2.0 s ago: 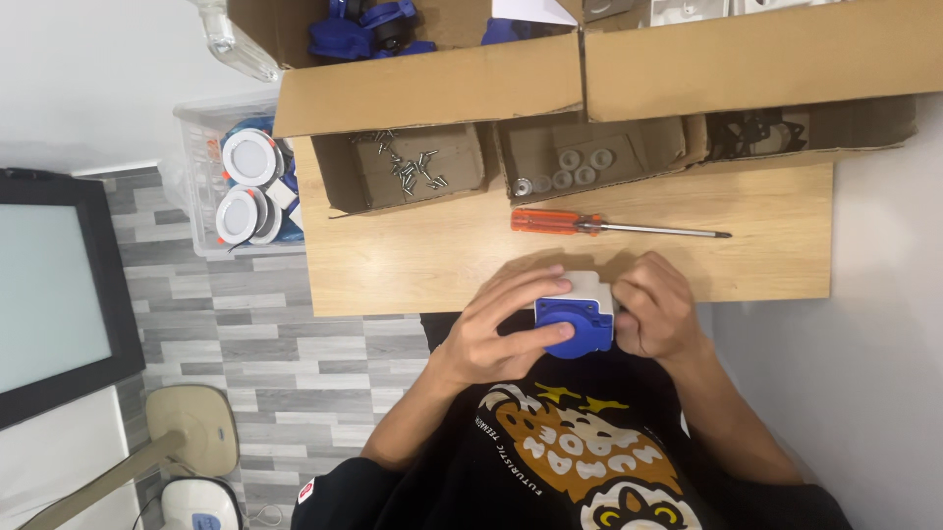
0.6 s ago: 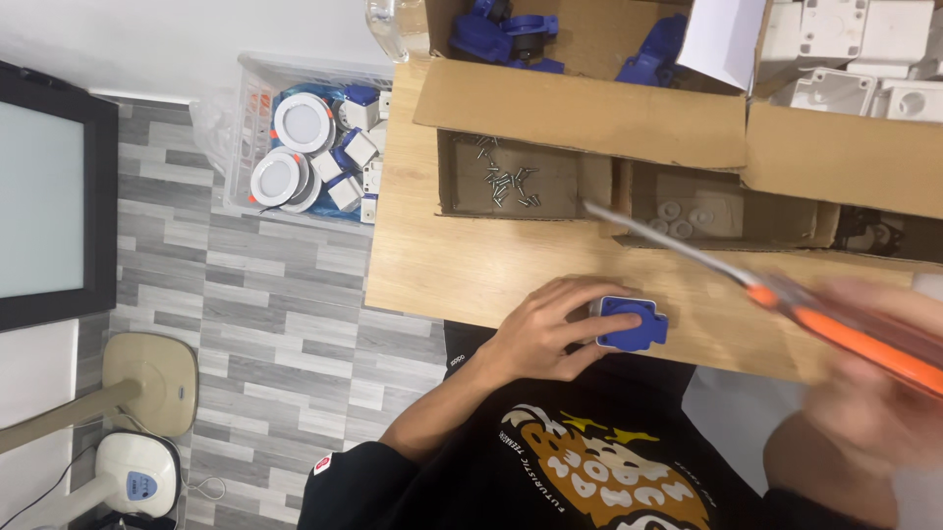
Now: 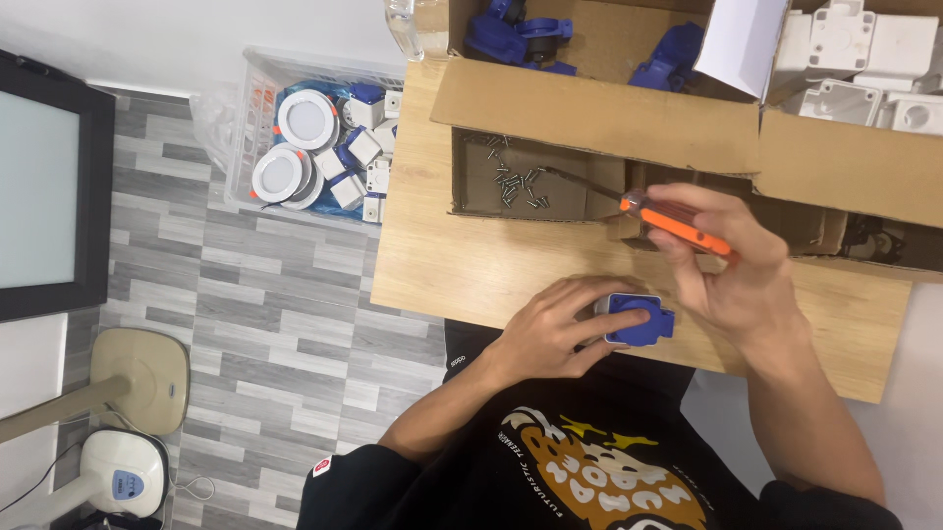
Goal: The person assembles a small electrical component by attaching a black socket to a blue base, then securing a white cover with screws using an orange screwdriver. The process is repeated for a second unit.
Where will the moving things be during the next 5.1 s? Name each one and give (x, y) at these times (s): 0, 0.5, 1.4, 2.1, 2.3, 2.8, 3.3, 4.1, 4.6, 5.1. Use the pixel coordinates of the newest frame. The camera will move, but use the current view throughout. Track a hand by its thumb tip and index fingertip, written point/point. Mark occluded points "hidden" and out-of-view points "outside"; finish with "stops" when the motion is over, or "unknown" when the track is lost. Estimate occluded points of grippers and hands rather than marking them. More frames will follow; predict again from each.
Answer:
blue and white socket unit: (635, 319) (641, 317) (645, 330) stops
orange screwdriver: (641, 208) (748, 236) (821, 349) (812, 344) (824, 346) (862, 392) (821, 382) (798, 383) (789, 369) (804, 385)
small silver screw: (536, 174) (581, 172) (593, 280) (637, 321) (650, 333) (682, 363) (697, 362) (711, 369) (704, 361) (720, 362)
left hand: (619, 332)/(644, 314) (640, 357)/(646, 310) (591, 279)/(600, 273) (587, 301)/(587, 298) (595, 312)/(592, 312) (653, 363)/(678, 329) (627, 354)/(670, 324) (643, 356)/(675, 322) (649, 358)/(678, 322) (653, 357)/(678, 316)
right hand: (660, 236)/(694, 230) (797, 271)/(900, 280) outside/(893, 362) outside/(897, 344) outside/(903, 333) outside/(922, 352) (862, 418)/outside (777, 420)/(860, 371) (743, 379)/(854, 339) (816, 421)/(893, 383)

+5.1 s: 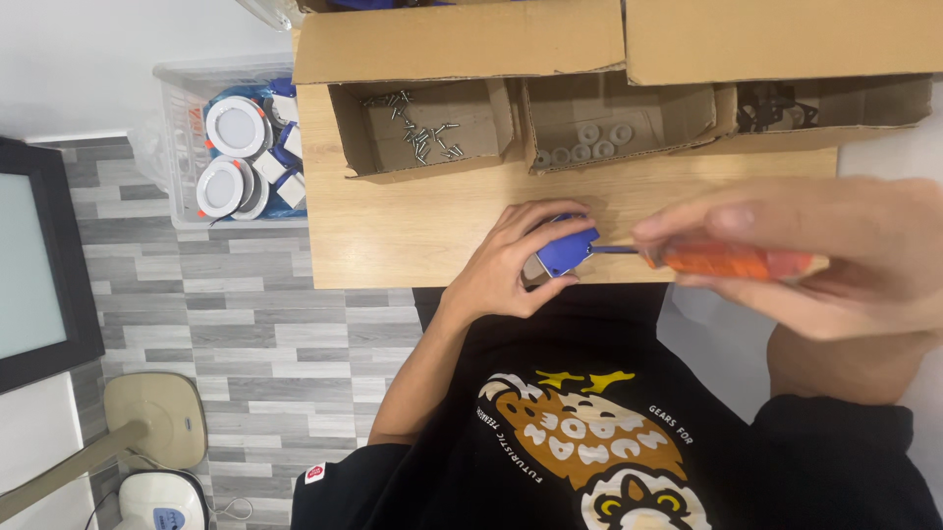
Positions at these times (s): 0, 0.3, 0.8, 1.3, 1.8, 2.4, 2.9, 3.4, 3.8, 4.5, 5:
blue and white socket unit: (563, 250) (564, 249) (565, 248) (566, 247) (565, 248) (566, 247) (568, 255) (571, 271) (569, 264) (558, 258) (552, 237)
orange screwdriver: (682, 255) (679, 240) (679, 259) (675, 262) (671, 257) (675, 271) (669, 256) (670, 287) (664, 265) (719, 206) (526, 115)
left hand: (577, 274)/(590, 226) (580, 274)/(591, 224) (579, 275)/(590, 224) (580, 277)/(591, 225) (580, 277)/(591, 224) (581, 276)/(589, 224) (588, 283)/(594, 225) (586, 294)/(596, 232) (589, 293)/(594, 228) (582, 295)/(581, 228) (582, 283)/(579, 214)
right hand: (707, 291)/(711, 215) (622, 260)/(719, 203) (700, 281)/(723, 233) (624, 289)/(702, 233) (658, 287)/(690, 232) (722, 278)/(682, 257) (604, 270)/(682, 225) (689, 292)/(663, 243) (612, 277)/(669, 225) (792, 220)/(808, 178) (556, 143)/(590, 118)

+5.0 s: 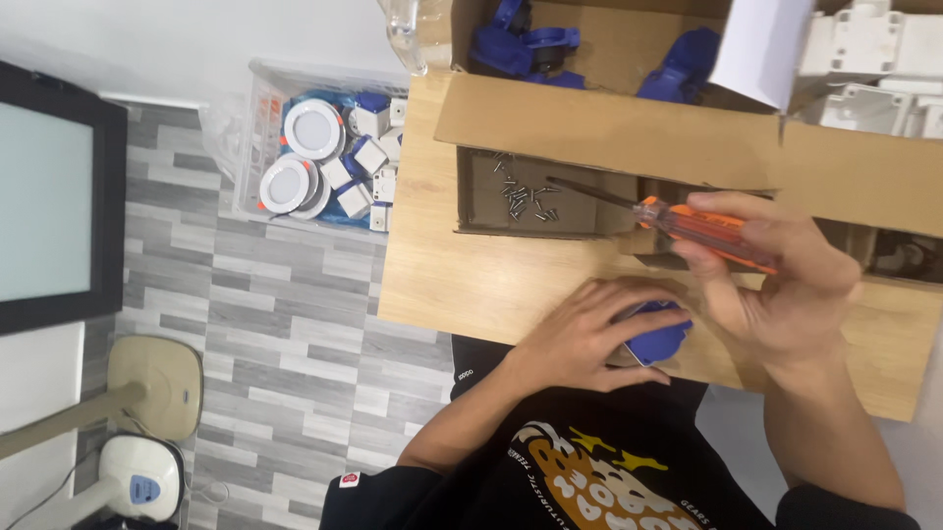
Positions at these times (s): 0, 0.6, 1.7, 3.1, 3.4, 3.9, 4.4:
blue and white socket unit: (653, 333) (650, 331) (663, 357) (657, 348) (659, 341) (662, 349) (661, 353)
orange screwdriver: (663, 216) (711, 229) (850, 373) (903, 426) (919, 435) (894, 428) (868, 435)
small silver screw: hidden hidden (615, 312) (695, 367) (710, 368) (712, 372) (726, 385)
left hand: (670, 382)/(684, 315) (667, 381)/(683, 315) (623, 325)/(627, 309) (636, 373)/(685, 348) (664, 366)/(684, 329) (661, 377)/(682, 330) (669, 380)/(686, 332)
right hand: (690, 251)/(735, 238) (737, 251)/(849, 245) outside/(937, 388) outside outside outside/(922, 391) (901, 464)/outside

